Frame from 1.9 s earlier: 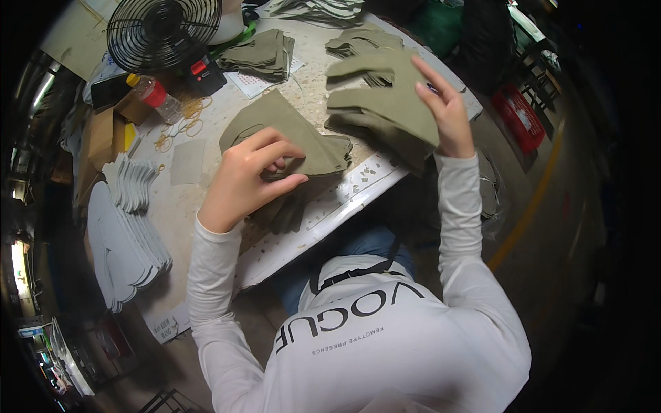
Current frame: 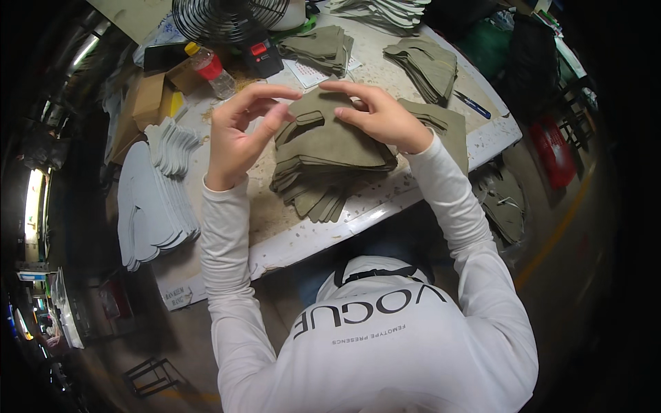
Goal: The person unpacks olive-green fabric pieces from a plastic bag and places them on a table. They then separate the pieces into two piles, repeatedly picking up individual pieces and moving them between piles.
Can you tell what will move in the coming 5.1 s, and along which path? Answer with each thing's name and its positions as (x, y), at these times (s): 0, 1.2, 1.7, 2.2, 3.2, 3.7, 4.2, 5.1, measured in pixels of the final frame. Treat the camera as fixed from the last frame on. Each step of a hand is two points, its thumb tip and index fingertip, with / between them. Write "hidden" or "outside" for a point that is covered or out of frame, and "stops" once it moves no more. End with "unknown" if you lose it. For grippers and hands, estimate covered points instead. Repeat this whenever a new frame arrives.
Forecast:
olive-green fabric piece: (333, 129) (439, 135) (453, 129) (453, 129) (453, 129) hidden hidden hidden
olive-green fabric piece: hidden (349, 124) (333, 119) (331, 118) (455, 81) (443, 125) stops
olive-green fabric piece: hidden hidden hidden hidden (347, 125) (338, 117) (329, 115) (329, 117)
left hand: (291, 113)/(296, 94) (345, 164)/(350, 145) (354, 162)/(366, 141) (321, 125)/(310, 74) (346, 165)/(347, 143) (333, 144)/(346, 131) (342, 154)/(344, 145) (343, 160)/(344, 145)
right hand: (341, 107)/(326, 84) (462, 138)/(466, 120) (417, 128)/(408, 103) (385, 113)/(368, 96) (466, 72)/(454, 45) (467, 128)/(474, 102) (396, 136)/(384, 114) (348, 115)/(337, 85)

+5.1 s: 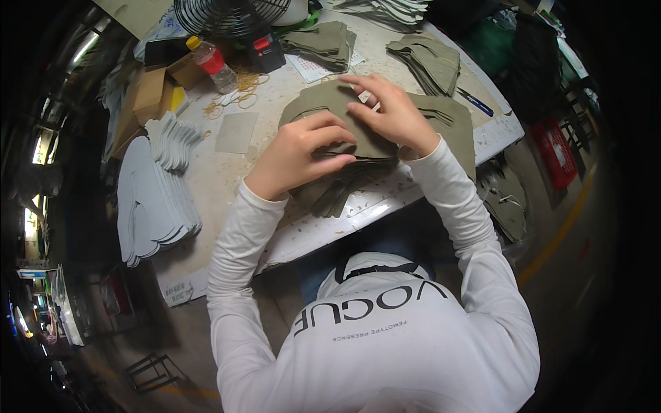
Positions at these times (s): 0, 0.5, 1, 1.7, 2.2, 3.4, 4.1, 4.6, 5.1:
olive-green fabric piece: (333, 112) (338, 111) (336, 108) (338, 108) (352, 100) (449, 125) stops
olive-green fabric piece: hidden hidden hidden hidden hidden (340, 123) (331, 118) (367, 104) (446, 68)
left hand: (346, 154)/(348, 140) (353, 136)/(356, 92) (363, 162)/(359, 145) (348, 132)/(346, 120) (316, 122)/(319, 120) (337, 143)/(354, 123) (323, 121)/(323, 112) (314, 114)/(315, 112) (345, 159)/(345, 141)
right hand: (351, 110)/(340, 79) (371, 102)/(365, 72) (394, 109)/(383, 92) (389, 104)/(371, 92) (358, 84)/(338, 61) (472, 255)/(466, 246) (378, 96)/(364, 84) (384, 83)/(364, 64) (476, 67)/(463, 43)

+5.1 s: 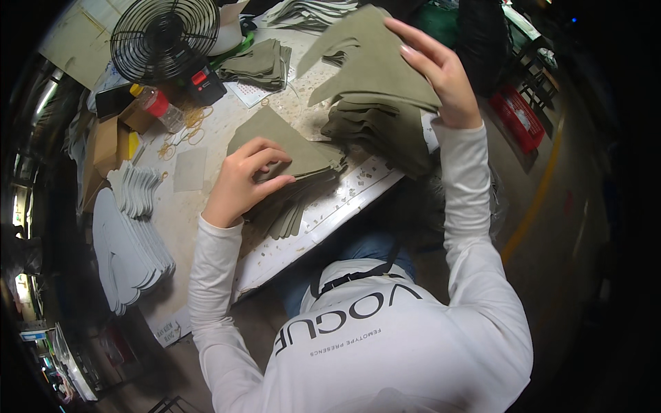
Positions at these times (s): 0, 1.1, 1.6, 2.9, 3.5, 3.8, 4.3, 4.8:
olive-green fabric piece: (374, 64) (388, 116) hidden hidden hidden hidden hidden hidden
olive-green fabric piece: (284, 140) (260, 142) (327, 94) (382, 117) stops
olive-green fabric piece: hidden hidden hidden (271, 142) (272, 140) (275, 145) (304, 76) (349, 56)
left hand: (290, 179)/(286, 161) (247, 146)/(252, 141) (239, 141)/(246, 142) (285, 173)/(296, 156) (278, 161)/(279, 148) (270, 157)/(258, 111) (210, 133)/(216, 125) (211, 137)/(221, 131)
right hand: (405, 55)/(389, 34) (295, 108)/(281, 108) (343, 71)/(318, 51) (370, 130)/(359, 110) (323, 132)/(307, 118) (283, 123)/(273, 112) (319, 62)/(289, 45) (369, 46)/(352, 25)

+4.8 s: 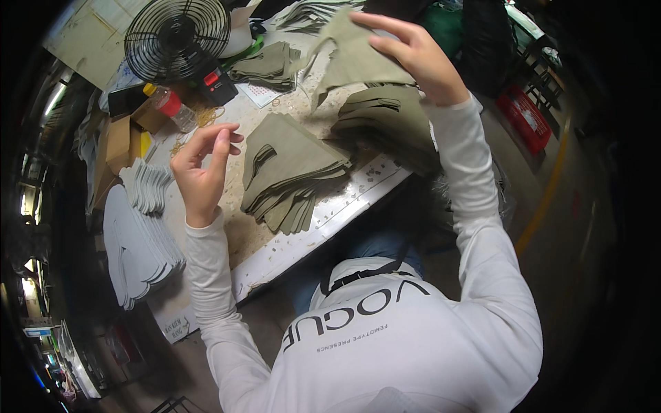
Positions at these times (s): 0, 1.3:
olive-green fabric piece: (356, 57) (399, 124)
left hand: (225, 133)/(235, 127) (408, 135)/(390, 133)
right hand: (375, 46)/(358, 27) (423, 114)/(421, 101)

